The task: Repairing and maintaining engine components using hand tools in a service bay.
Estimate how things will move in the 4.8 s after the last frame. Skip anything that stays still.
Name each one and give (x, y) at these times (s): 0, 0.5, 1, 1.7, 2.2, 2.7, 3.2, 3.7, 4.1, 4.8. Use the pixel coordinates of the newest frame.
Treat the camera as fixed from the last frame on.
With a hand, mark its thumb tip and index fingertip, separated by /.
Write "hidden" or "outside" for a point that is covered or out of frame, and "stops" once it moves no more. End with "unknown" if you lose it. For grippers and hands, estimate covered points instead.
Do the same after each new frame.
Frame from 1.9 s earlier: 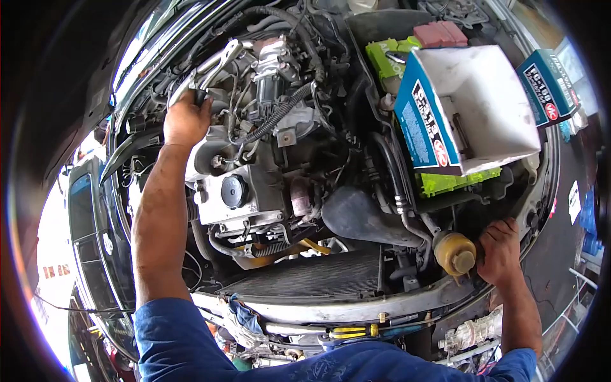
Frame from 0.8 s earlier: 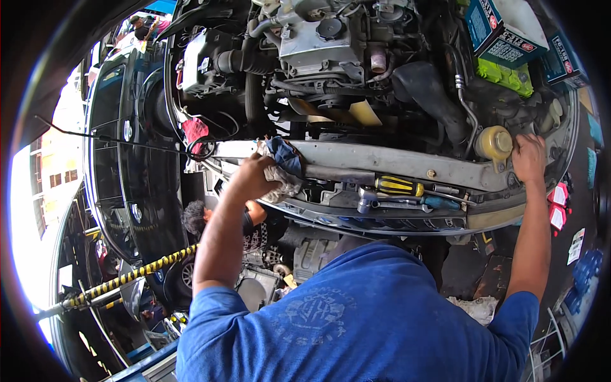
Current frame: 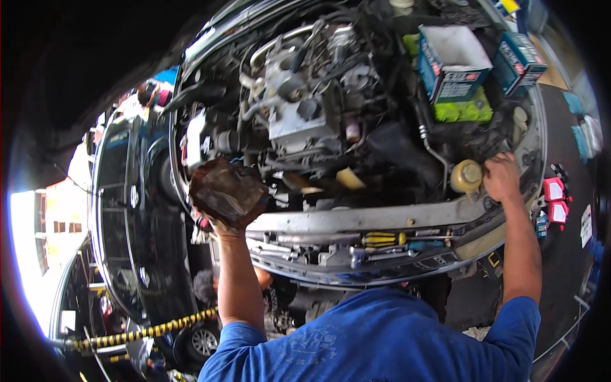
chrome ratchet wrench with black handle: (306, 46) (306, 46) (302, 38) (307, 34) (300, 31) (302, 33) (321, 34) stops
dirty blue and grey rag: (227, 193) (241, 32) (306, 46) (305, 39) (297, 38) (298, 36) (318, 37) (350, 55) (317, 41) (311, 37)
left hand: (209, 183)/(229, 168) (226, 29)/(235, 29) (299, 62)/(283, 51) (305, 50)/(286, 50) (295, 50)/(278, 52) (298, 46)/(281, 45) (314, 48)/(298, 44) (337, 67)/(329, 63) (316, 55)/(299, 48) (304, 47)/(296, 30)
right hand: (487, 169)/(489, 170) (486, 177)/(490, 178) (474, 172)/(477, 174) (485, 185)/(488, 183) (489, 184)/(494, 181) (483, 177)/(489, 180) (478, 172)/(484, 177) stops

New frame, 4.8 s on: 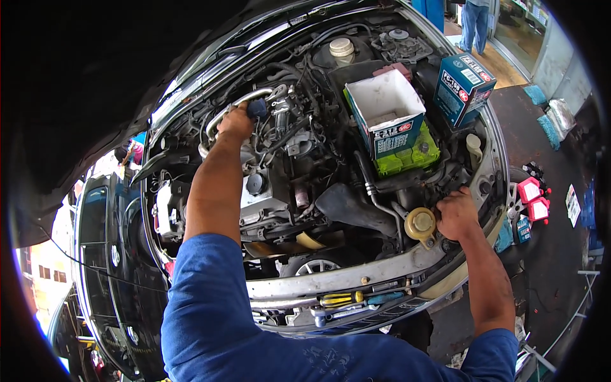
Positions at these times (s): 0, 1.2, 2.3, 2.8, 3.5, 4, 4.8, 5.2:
chrome ratchet wrench with black handle: (267, 100) (270, 104) (277, 95) (268, 97) (270, 95) (250, 101) (244, 112) (256, 109)
dirty blue and grey rag: (255, 110) (258, 116) (271, 109) (260, 110) (257, 108) (240, 114) (233, 127) (253, 126)
left hand: (252, 119)/(244, 101) (257, 129)/(246, 126) (270, 121)/(257, 115) (260, 120)/(248, 118) (253, 118)/(244, 112) (243, 124)/(231, 123) (228, 138)/(221, 125) (246, 140)/(238, 134)
right hand: (437, 211)/(443, 212) (447, 219)/(451, 220) (435, 213)/(443, 215) (435, 215)/(442, 218) (443, 219)/(448, 220) (437, 212)/(445, 216) (431, 207)/(438, 209) (435, 211)/(443, 215)

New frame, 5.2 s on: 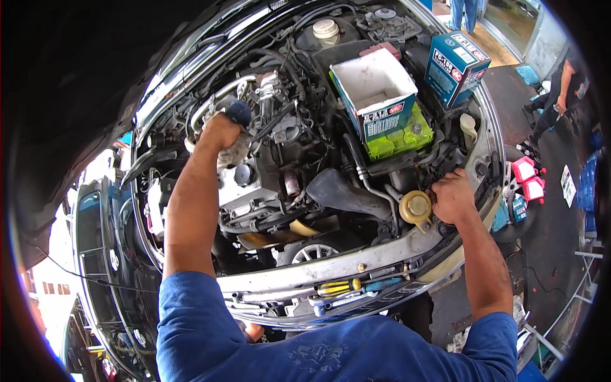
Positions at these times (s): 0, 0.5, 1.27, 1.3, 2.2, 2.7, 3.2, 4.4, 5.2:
chrome ratchet wrench with black handle: (240, 97) (231, 101) (244, 99) (244, 97) (234, 102) (241, 97) (220, 136) (377, 319) (366, 331)
dirty blue and grey rag: (238, 115) (222, 118) (240, 114) (241, 113) (225, 119) (236, 112) (224, 157) (257, 286) (253, 294)
left hand: (231, 130)/(222, 125) (226, 128)/(215, 127) (230, 127)/(220, 124) (235, 126)/(225, 123) (224, 129)/(213, 127) (234, 122)/(223, 120) (226, 167)/(218, 163) (264, 310)/(236, 288) (305, 313)/(300, 303)
right hand: (429, 193)/(437, 197) (434, 196)/(441, 199) (433, 192)/(441, 197) (433, 192)/(441, 197) (434, 197)/(440, 200) (435, 188)/(442, 193) (436, 184)/(442, 186) (385, 307)/(372, 298) (364, 322)/(360, 322)

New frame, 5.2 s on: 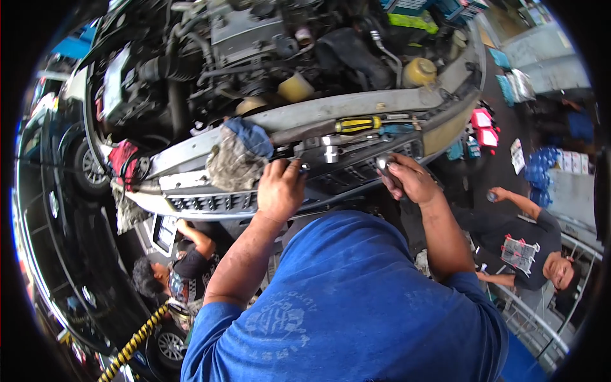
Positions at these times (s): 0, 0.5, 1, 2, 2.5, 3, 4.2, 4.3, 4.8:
chrome ratchet wrench with black handle: (391, 178) (416, 126) (403, 117) (396, 153) (361, 145) (314, 96) (269, 64) (266, 54) (168, 82)
dirty blue and grey rag: (239, 153) (239, 153) (239, 153) (239, 153) (239, 153) (239, 153) (272, 109) (273, 96) (176, 109)
small chrome socket: hidden hidden hidden (366, 141) (329, 118) (290, 52) hidden hidden hidden
left hand: (304, 176)/(299, 161) (324, 153)/(320, 137) (385, 128)/(377, 116) (368, 151)/(370, 125) (329, 129)/(334, 89) (310, 130)/(296, 107) (261, 120)/(254, 113) (269, 117)/(251, 99) (186, 106)/(171, 94)
right hand: (391, 163)/(380, 170) (398, 120)/(405, 123) (391, 113)/(399, 112) (388, 133)/(382, 137) (354, 113)/(337, 117) (318, 63)/(311, 56) (280, 40)/(273, 40) (271, 29)/(263, 31) (213, 40)/(220, 31)

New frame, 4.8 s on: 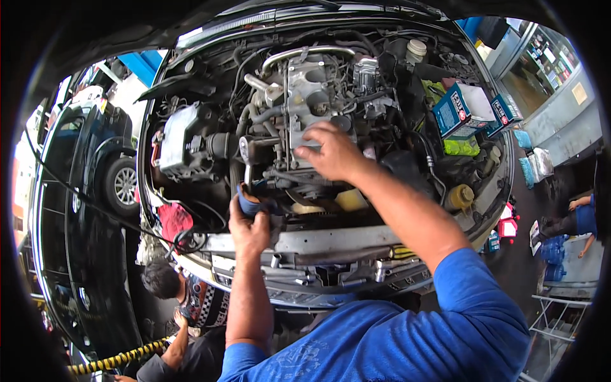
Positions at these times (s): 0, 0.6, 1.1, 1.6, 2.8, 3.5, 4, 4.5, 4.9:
chrome ratchet wrench with black handle: (247, 175) (248, 67) (246, 70) (251, 72) (235, 75) (250, 72) (244, 73) (233, 73) (242, 72)
dirty blue and grey rag: (251, 203) (243, 77) (236, 79) (241, 81) (225, 89) (240, 87) (235, 85) (225, 86) (231, 84)
left hand: (263, 206)/(248, 188) (241, 84)/(237, 71) (237, 86)/(236, 70) (240, 86)/(234, 77) (239, 91)/(236, 78) (231, 93)/(233, 76) (230, 93)/(229, 72) (225, 94)/(231, 78) (234, 92)/(230, 70)
right hand: (298, 149)/(304, 138) (312, 134)/(324, 117) (309, 135)/(320, 119) (313, 136)/(325, 121) (308, 134)/(319, 120) (305, 133)/(317, 120) (302, 132)/(313, 118) (300, 131)/(310, 119) (307, 132)/(319, 117)

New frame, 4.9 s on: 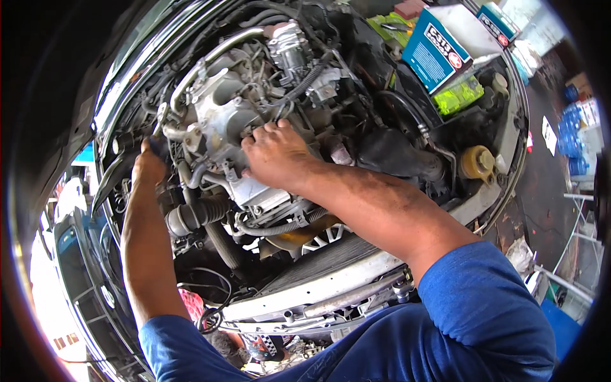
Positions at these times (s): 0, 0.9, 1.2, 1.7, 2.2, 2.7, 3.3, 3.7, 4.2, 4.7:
chrome ratchet wrench with black handle: (158, 129) (159, 128) (165, 127) (164, 128) (163, 124) (149, 110) (158, 108) (152, 112) (133, 124) (167, 103)
dirty blue and grey rag: (156, 148) (154, 144) (167, 139) (164, 144) (157, 142) (145, 125) (153, 122) (146, 130) (136, 138) (171, 111)
left hand: (162, 156)/(146, 134) (156, 154)/(149, 141) (160, 165)/(156, 163) (168, 156)/(157, 149) (161, 149)/(149, 139) (155, 127)/(142, 122) (164, 124)/(159, 112) (147, 138)/(141, 121) (162, 128)/(159, 117) (175, 122)/(172, 105)
right hand: (250, 167)/(255, 141) (255, 170)/(260, 146) (238, 185)/(244, 158) (258, 171)/(265, 148) (261, 167)/(268, 143) (253, 165)/(259, 146) (256, 165)/(263, 148) (254, 170)/(259, 150) (249, 172)/(254, 149) (254, 171)/(261, 143)

